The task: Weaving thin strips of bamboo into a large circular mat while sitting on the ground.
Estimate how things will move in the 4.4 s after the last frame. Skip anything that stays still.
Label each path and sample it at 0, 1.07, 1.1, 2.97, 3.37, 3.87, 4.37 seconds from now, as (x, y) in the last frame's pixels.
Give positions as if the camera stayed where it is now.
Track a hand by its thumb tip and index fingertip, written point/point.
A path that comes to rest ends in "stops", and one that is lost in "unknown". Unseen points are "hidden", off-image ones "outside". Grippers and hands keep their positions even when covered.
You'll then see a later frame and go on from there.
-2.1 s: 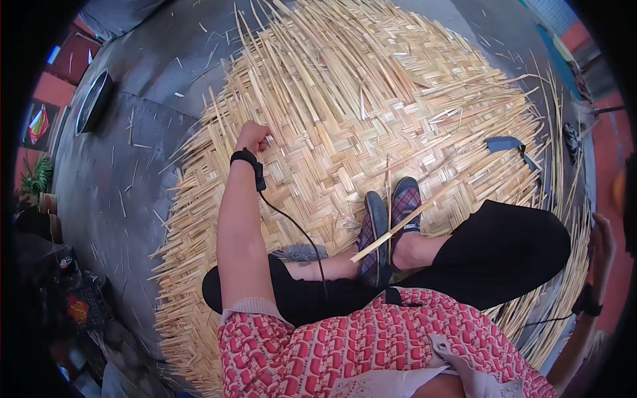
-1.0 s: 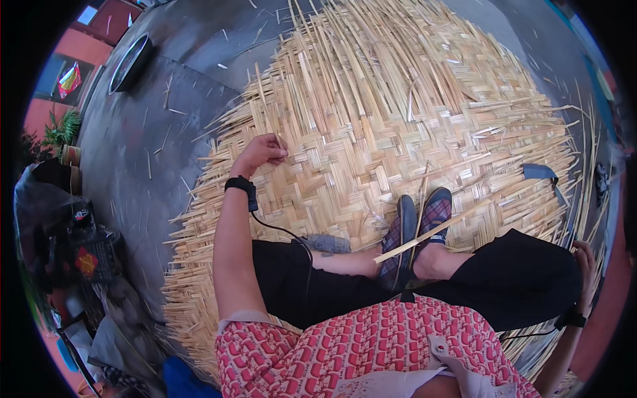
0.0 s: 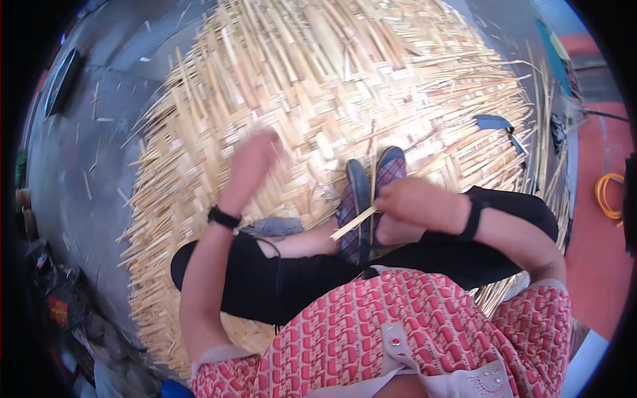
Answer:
left hand: (277, 154)/(272, 139) (153, 325)/(144, 321) (164, 333)/(158, 329) (255, 307)/(249, 303) (190, 316)/(181, 306) (197, 119)/(198, 120) (223, 130)/(222, 133)
right hand: (393, 213)/(387, 208) (333, 160)/(324, 149) (329, 161)/(320, 151) (283, 200)/(284, 195) (265, 186)/(266, 182) (243, 128)/(243, 129) (236, 138)/(241, 137)

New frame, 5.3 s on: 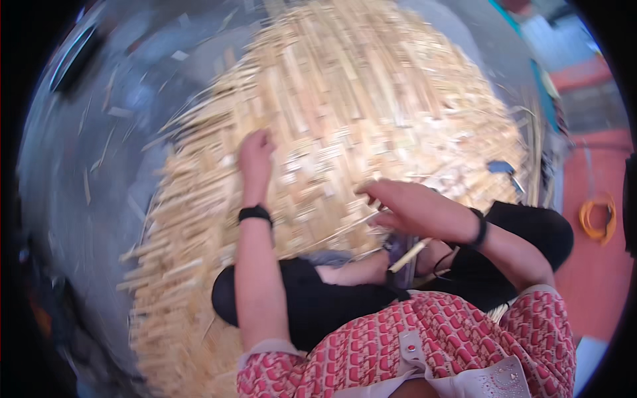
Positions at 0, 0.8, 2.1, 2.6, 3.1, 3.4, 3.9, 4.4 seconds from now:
long flat bamboo strip: hidden (490, 301) (601, 259) (569, 210) (527, 187) (531, 118) (410, 77) (433, 85)
left hand: (265, 147)/(264, 141) (230, 156)/(225, 143) (600, 266)/(608, 237) (573, 200)/(573, 190) (519, 168)/(514, 171) (413, 101)/(408, 94) (387, 96)/(380, 93) (415, 62)/(416, 67)
right hand: (374, 222)/(363, 194) (487, 312)/(486, 313) (611, 280)/(609, 263) (575, 236)/(577, 225) (540, 205)/(536, 200) (545, 128)/(542, 123) (422, 86)/(416, 86) (425, 71)/(415, 76)

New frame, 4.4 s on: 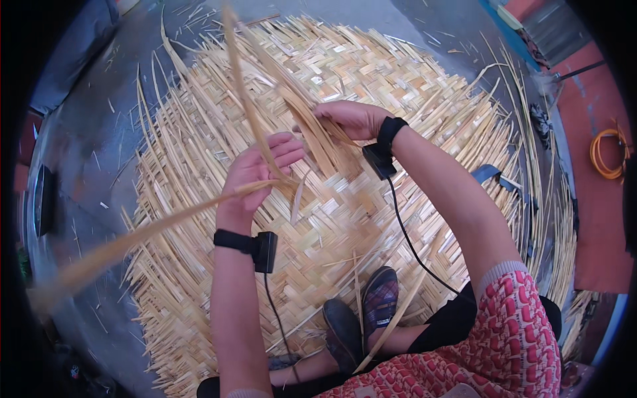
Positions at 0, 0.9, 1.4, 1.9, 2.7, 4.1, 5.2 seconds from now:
long flat bamboo strip: (333, 127) (379, 138) (348, 152) (362, 145) (361, 145) hidden hidden
thin bamboo sliver: hidden hidden hidden hidden hidden (322, 251) (319, 266)
left hand: (266, 140)/(284, 131) (321, 112)/(337, 109) (252, 204)/(249, 195) (228, 230)/(227, 225) (274, 208)/(271, 202) (318, 322)/(310, 312) (197, 206)/(192, 210)
right hand: (312, 116)/(304, 128) (363, 99)/(355, 106) (374, 138)/(368, 132) (363, 136)/(361, 137) (379, 134)/(380, 133) (428, 201)/(424, 197) (317, 362)/(309, 358)

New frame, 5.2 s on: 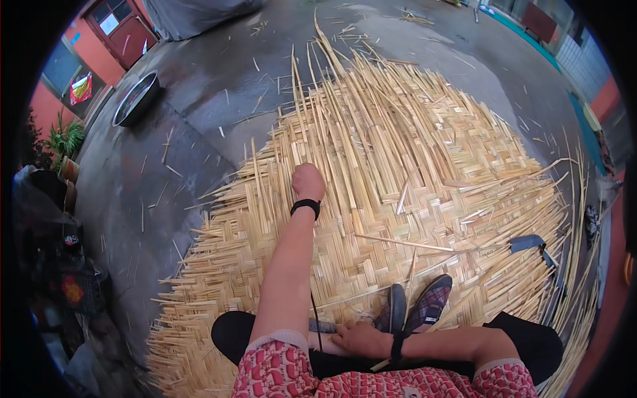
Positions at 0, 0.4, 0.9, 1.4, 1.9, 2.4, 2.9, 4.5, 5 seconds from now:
knife with gray cloth-wrapped handle: (321, 325) (311, 325) (301, 320) (368, 232) (311, 126) (310, 116) hidden (383, 299) (383, 299)
tan split bamboo strip: (303, 159) (304, 168) (264, 132) (263, 83) (275, 82) (287, 127) (308, 198) hidden (616, 167)
left hand: (316, 173)/(308, 175) (312, 164)/(315, 170) (270, 129)/(277, 118) (271, 74)/(270, 67) (290, 93)/(294, 92) (273, 70)/(284, 71) (386, 262)/(393, 259) (370, 238)/(370, 234) (459, 265)/(459, 264)
right hand: (348, 343)/(342, 338) (340, 334)/(338, 331) (315, 319)/(314, 315) (387, 250)/(385, 235) (332, 129)/(329, 124) (324, 120)/(324, 114) (370, 258)/(368, 253) unknown

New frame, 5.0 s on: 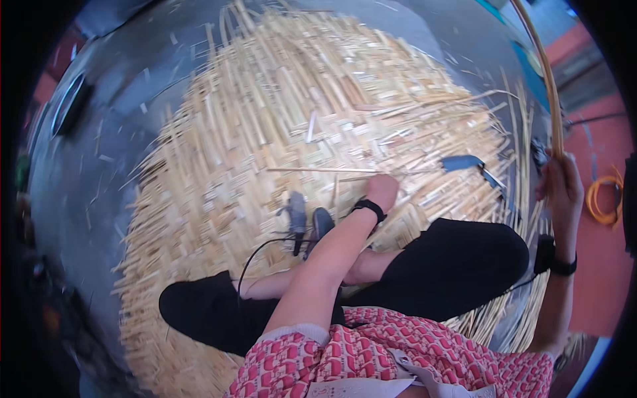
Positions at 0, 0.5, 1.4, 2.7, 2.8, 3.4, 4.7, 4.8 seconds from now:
tan split bamboo strip: (545, 65) (368, 82) (359, 97) (356, 160) (353, 150) (233, 172) (332, 86) (329, 85)
left hand: (388, 189)/(388, 188) (514, 186)/(507, 178) (237, 111)/(228, 106) (288, 190)/(289, 186) (303, 205)/(305, 202) (371, 248)/(377, 241) (274, 100)/(283, 103) (272, 99)/(283, 100)
right hand: (554, 163)/(548, 150) (538, 157)/(528, 152) (492, 135)/(491, 139) (428, 161)/(429, 161) (424, 154)/(425, 154) (329, 181)/(326, 187) (328, 116)/(322, 115) (323, 114)/(319, 113)

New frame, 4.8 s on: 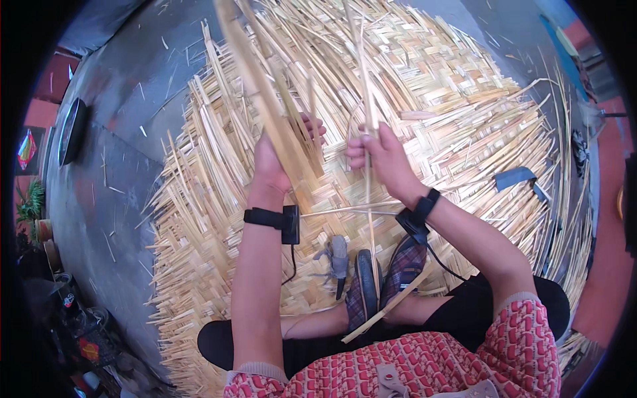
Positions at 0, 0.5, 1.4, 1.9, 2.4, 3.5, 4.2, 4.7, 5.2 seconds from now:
tan split bamboo strip: (368, 95) (337, 140) (265, 179) (265, 188) (197, 244) (197, 244) (197, 244) hidden hidden
left hand: (293, 120)/(308, 118) (264, 118)/(260, 115) (260, 175)/(265, 177) (275, 186)/(270, 185) (227, 172)/(233, 163) (244, 193)/(238, 183) (241, 201)/(242, 197) (200, 222)/(202, 214) (222, 195)/(217, 184)
right hand: (363, 134)/(356, 130) (315, 143)/(310, 146) (341, 140)/(337, 134) (347, 155)/(350, 148) (273, 195)/(274, 186) (275, 173)/(267, 166) (350, 162)/(336, 150) (244, 203)/(234, 193) (247, 209)/(249, 204)

